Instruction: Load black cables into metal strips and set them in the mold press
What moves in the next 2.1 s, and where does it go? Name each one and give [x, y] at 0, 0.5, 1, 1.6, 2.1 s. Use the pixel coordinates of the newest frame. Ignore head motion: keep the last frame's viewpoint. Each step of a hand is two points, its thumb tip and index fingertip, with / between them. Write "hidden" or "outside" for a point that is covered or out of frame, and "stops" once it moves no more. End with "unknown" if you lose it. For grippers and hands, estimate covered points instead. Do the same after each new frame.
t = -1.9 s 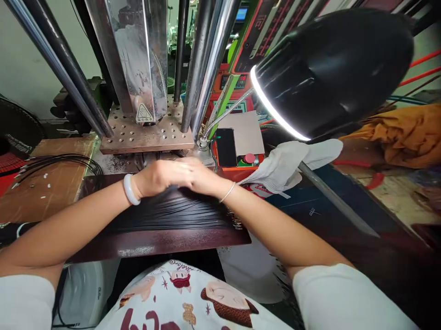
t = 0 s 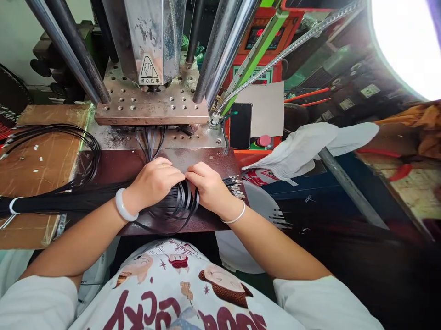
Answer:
left hand: [178, 175]/[181, 180] [166, 171]/[176, 175] [168, 173]/[173, 178] [161, 167]/[166, 170] [161, 175]/[167, 179]
right hand: [189, 179]/[183, 186] [200, 175]/[193, 178] [208, 183]/[207, 180] [205, 176]/[196, 180] [202, 179]/[197, 173]

